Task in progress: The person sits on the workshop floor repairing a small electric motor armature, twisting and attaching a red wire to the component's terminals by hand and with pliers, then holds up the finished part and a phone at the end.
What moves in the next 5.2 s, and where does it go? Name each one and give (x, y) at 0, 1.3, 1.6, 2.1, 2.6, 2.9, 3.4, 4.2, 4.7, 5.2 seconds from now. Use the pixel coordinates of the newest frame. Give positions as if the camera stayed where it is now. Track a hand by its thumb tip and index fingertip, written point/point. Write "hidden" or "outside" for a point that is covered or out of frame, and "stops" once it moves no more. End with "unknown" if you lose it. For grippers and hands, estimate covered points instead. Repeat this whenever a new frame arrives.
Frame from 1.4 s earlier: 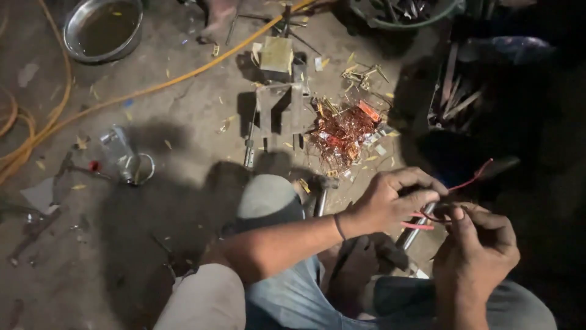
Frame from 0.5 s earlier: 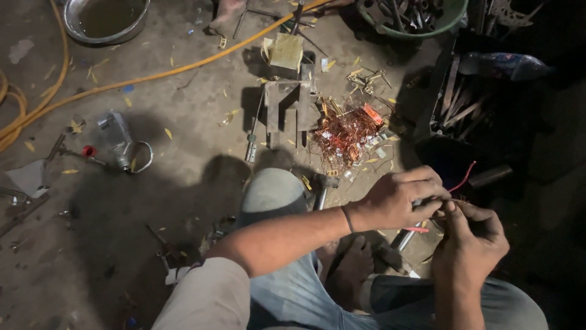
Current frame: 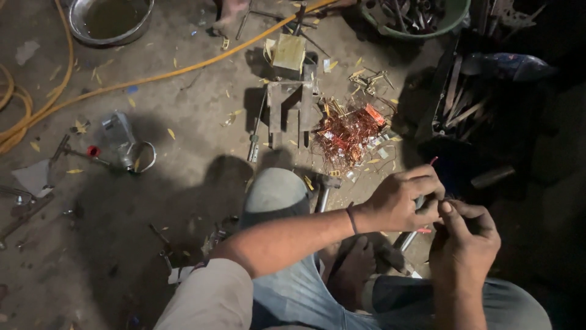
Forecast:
small motor armature with red wire: (446, 202) (464, 231) (464, 230) (470, 238) (471, 232) (473, 226) (513, 241) outside outside outside
left hand: (435, 202)/(436, 197) (456, 239)/(461, 227) (457, 235)/(457, 226) (463, 235)/(458, 230) (465, 229)/(462, 226) (466, 224)/(464, 222) (495, 238)/(505, 234) outside (581, 253)/(584, 247) (575, 253)/(579, 245)
right hand: (448, 206)/(453, 208) (466, 232)/(472, 239) (467, 231)/(475, 238) (474, 241)/(477, 246) (474, 238)/(481, 242) (474, 231)/(483, 237) (518, 247)/(534, 259) outside outside outside

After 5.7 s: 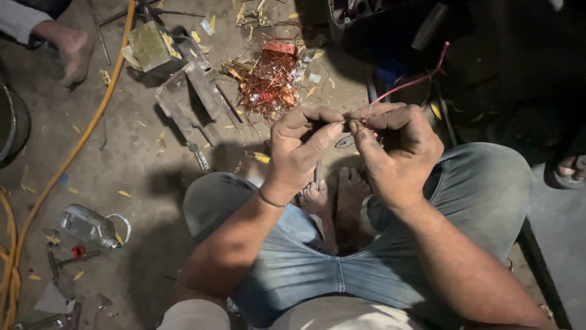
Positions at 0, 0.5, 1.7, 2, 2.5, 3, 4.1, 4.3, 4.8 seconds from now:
small motor armature with red wire: (352, 118) (348, 120) (350, 124) (349, 125) (348, 127) (347, 129) (349, 129) (367, 114) (366, 103)
left hand: (334, 129)/(334, 120) (331, 128)/(331, 122) (334, 134)/(335, 128) (335, 134)/(335, 126) (334, 135)/(333, 128) (332, 137)/(332, 130) (335, 137)/(336, 130) (353, 124)/(354, 119) (354, 118)/(355, 109)
right hand: (361, 125)/(373, 125) (356, 127)/(371, 127) (354, 127)/(369, 130) (357, 127)/(373, 132) (355, 129)/(371, 133) (355, 130)/(370, 132) (353, 132)/(365, 136) (373, 119)/(381, 123) (372, 105)/(389, 111)

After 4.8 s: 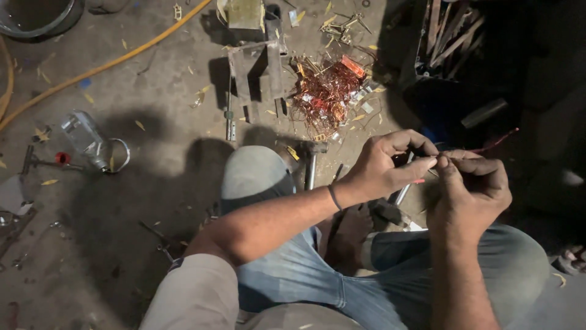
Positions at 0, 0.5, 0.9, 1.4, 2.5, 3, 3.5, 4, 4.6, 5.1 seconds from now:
small motor armature with red wire: (441, 156) (429, 148) (431, 149) (424, 149) (434, 152) (432, 150) (439, 148) (442, 145) (450, 138) (449, 136)
left hand: (428, 163)/(430, 156) (418, 147)/(418, 143) (418, 152)/(418, 149) (411, 160)/(411, 153) (424, 162)/(422, 154) (420, 158)/(420, 149) (427, 153)/(423, 151) (428, 150)/(429, 141) (444, 142)/(441, 132) (437, 141)/(437, 131)
right hand: (443, 159)/(458, 170) (430, 154)/(440, 154) (433, 155)/(439, 151) (425, 154)/(434, 150) (437, 153)/(451, 157) (436, 151)/(447, 156) (440, 151)/(451, 155) (443, 149)/(455, 154) (451, 141)/(459, 144) (451, 139)/(457, 141)

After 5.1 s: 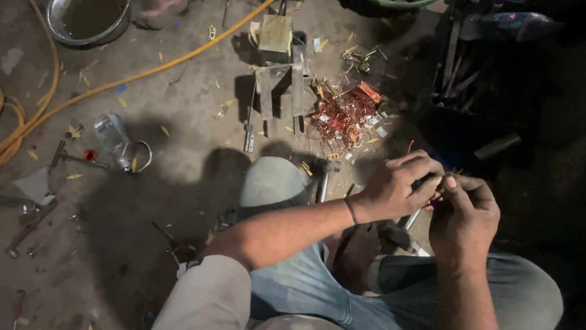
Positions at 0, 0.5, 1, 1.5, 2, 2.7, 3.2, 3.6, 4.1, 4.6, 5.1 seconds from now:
small motor armature with red wire: (448, 178) (443, 177) (439, 177) (434, 177) (424, 172) (431, 175) (433, 177) stops
left hand: (437, 182)/(436, 172) (434, 180)/(440, 168) (430, 179)/(429, 170) (425, 179)/(424, 172) (415, 176)/(415, 170) (420, 174)/(423, 168) (422, 176)/(426, 174) (422, 175)/(427, 171) (425, 177)/(428, 176) stops
right hand: (450, 180)/(455, 183) (445, 183)/(446, 179) (440, 180)/(443, 178) (435, 180)/(437, 180) (427, 176)/(430, 176) (432, 178)/(434, 178) (435, 180)/(436, 180) (436, 179)/(439, 180) (436, 181)/(437, 181) (438, 184)/(439, 184) (438, 176)/(439, 177)

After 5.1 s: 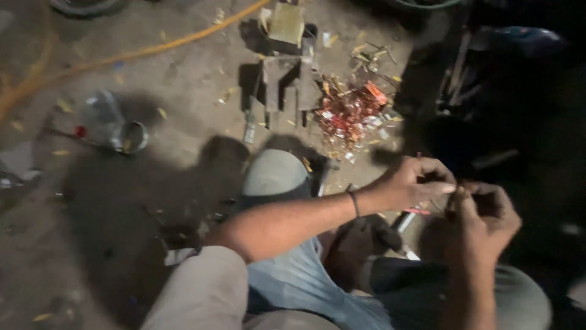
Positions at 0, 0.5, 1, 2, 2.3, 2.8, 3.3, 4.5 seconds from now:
small motor armature with red wire: (461, 187) (460, 188) (458, 185) (457, 188) (459, 185) (452, 184) (455, 183) (447, 182)
left hand: (448, 190)/(451, 187) (449, 187)/(448, 190) (448, 188)/(450, 182) (446, 192)/(447, 187) (447, 189)/(447, 181) (442, 190)/(443, 182) (446, 188)/(446, 179) (437, 186)/(433, 177)

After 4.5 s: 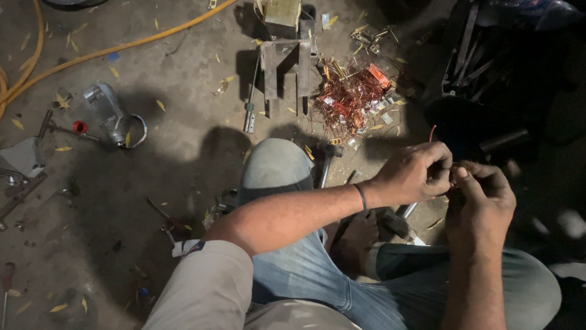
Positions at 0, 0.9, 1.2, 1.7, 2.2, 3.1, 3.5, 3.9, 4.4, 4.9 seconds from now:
small motor armature with red wire: (457, 170) (454, 170) (457, 169) (439, 166) (437, 164) (421, 161) stops
left hand: (447, 174)/(443, 165) (445, 174)/(443, 163) (443, 175)/(441, 164) (429, 170)/(428, 158) (425, 169)/(424, 159) (417, 161)/(412, 151) (417, 159)/(414, 152) (414, 160)/(411, 152) stops
right hand: (462, 171)/(467, 169) (455, 173)/(467, 159) (455, 173)/(469, 157) (439, 170)/(451, 157) (440, 166)/(450, 155) (422, 161)/(415, 162) (426, 164)/(425, 160) (424, 160)/(420, 170) (424, 163)/(420, 164) (424, 159)/(419, 166)

